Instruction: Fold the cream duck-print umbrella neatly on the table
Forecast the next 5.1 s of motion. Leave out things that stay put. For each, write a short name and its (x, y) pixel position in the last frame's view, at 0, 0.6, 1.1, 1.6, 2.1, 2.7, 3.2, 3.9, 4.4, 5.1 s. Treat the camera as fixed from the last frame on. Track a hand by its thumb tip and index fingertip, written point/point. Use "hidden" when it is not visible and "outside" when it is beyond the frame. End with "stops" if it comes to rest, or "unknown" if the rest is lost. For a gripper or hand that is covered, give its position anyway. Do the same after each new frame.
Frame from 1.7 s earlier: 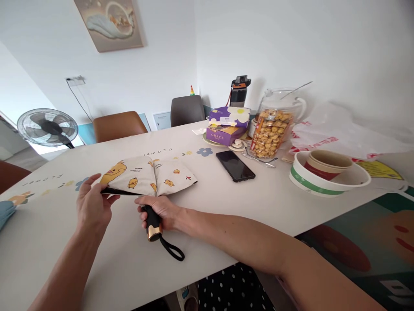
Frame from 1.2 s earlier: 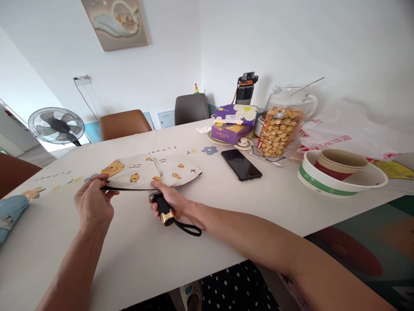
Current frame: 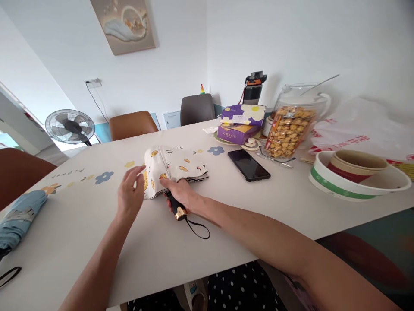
cream duck-print umbrella: (168, 173) (152, 179) (139, 184) (149, 169) (162, 181) (153, 175) (151, 177) (157, 183) (155, 184) (151, 187)
left hand: (141, 176)/(144, 167) (134, 167)/(144, 167) (113, 169)/(125, 163) (115, 167)/(136, 164) (133, 171)/(128, 168) (186, 173)/(191, 172) (178, 158)/(182, 156) (108, 187)/(101, 185) (96, 197)/(95, 194) (107, 216)/(101, 204)
right hand: (160, 180)/(166, 187) (144, 193)/(151, 200) (135, 207)/(140, 216) (142, 196)/(147, 198) (149, 192)/(151, 200) (152, 199)/(151, 206) (150, 199)/(150, 206) (150, 194)/(155, 200) (152, 192)/(154, 199) (145, 207)/(155, 208)

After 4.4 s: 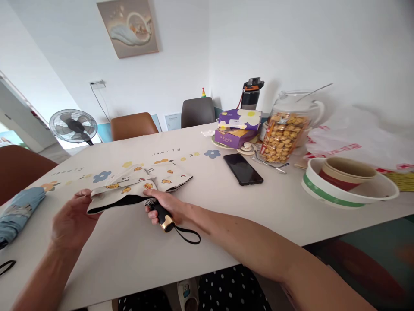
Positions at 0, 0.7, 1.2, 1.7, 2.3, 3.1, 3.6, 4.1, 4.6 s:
cream duck-print umbrella: (148, 184) (145, 187) (147, 186) (150, 183) (141, 184) (163, 171) (162, 181) (155, 175) (157, 179)
left hand: (89, 195)/(89, 192) (99, 214)/(95, 202) (131, 187)/(129, 181) unknown
right hand: (144, 192)/(146, 199) (136, 206)/(146, 207) (135, 212)/(145, 212) (140, 212)/(144, 209) (130, 209)/(138, 200) (146, 188)/(150, 190) (145, 198)/(147, 198) (146, 194)/(146, 199) (142, 199)/(147, 201)

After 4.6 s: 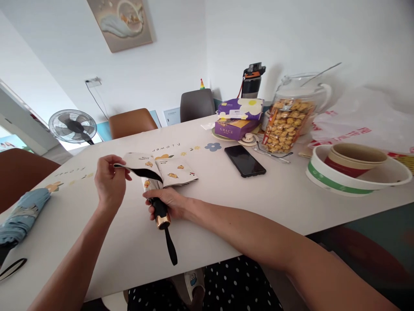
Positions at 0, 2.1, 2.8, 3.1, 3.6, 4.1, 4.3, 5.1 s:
cream duck-print umbrella: (157, 175) (144, 181) (139, 184) (143, 184) (149, 182) (154, 180) (161, 178) (158, 173)
left hand: (122, 171)/(123, 162) (132, 171)/(136, 169) (126, 171)/(139, 169) (131, 171)/(146, 171) (146, 176)/(151, 175) (148, 176)/(155, 182) (145, 174)/(141, 173) (189, 169)/(193, 171)
right hand: (143, 196)/(149, 198) (141, 207)/(146, 204) (130, 207)/(139, 205) (133, 208)/(139, 206) (132, 204)/(141, 201) (135, 204)/(141, 205) (140, 197)/(145, 200) unknown

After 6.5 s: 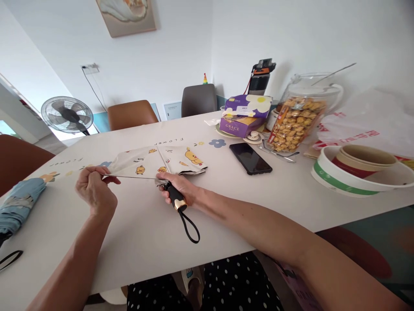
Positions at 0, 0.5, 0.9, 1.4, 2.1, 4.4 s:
cream duck-print umbrella: (162, 166) (163, 167) (157, 171) (154, 172) (148, 177) (166, 168)
left hand: (103, 179)/(105, 175) (96, 177)/(102, 171) (141, 169)/(138, 167) (138, 164)/(147, 164) (136, 164)/(144, 163) unknown
right hand: (157, 174)/(161, 180) (158, 181)/(166, 181) (152, 195)/(158, 194) (148, 198)/(155, 196) (139, 205)/(146, 203) (153, 184)/(151, 189)

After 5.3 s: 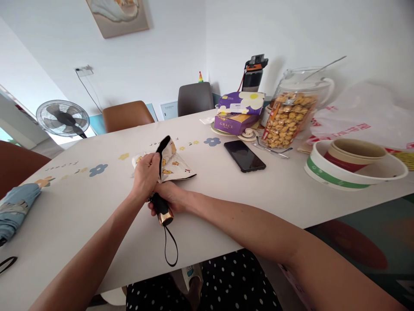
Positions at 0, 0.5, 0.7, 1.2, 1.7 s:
cream duck-print umbrella: (164, 170) (158, 170) (158, 170) (151, 169) (148, 173)
left hand: (158, 155)/(159, 166) (145, 154)/(144, 156) (147, 151)/(146, 152) (114, 156)/(111, 152) (99, 203)/(108, 189)
right hand: (143, 192)/(148, 191) (141, 191)/(145, 193) (142, 192)/(146, 194) (141, 185)/(148, 189) (146, 174)/(151, 186)

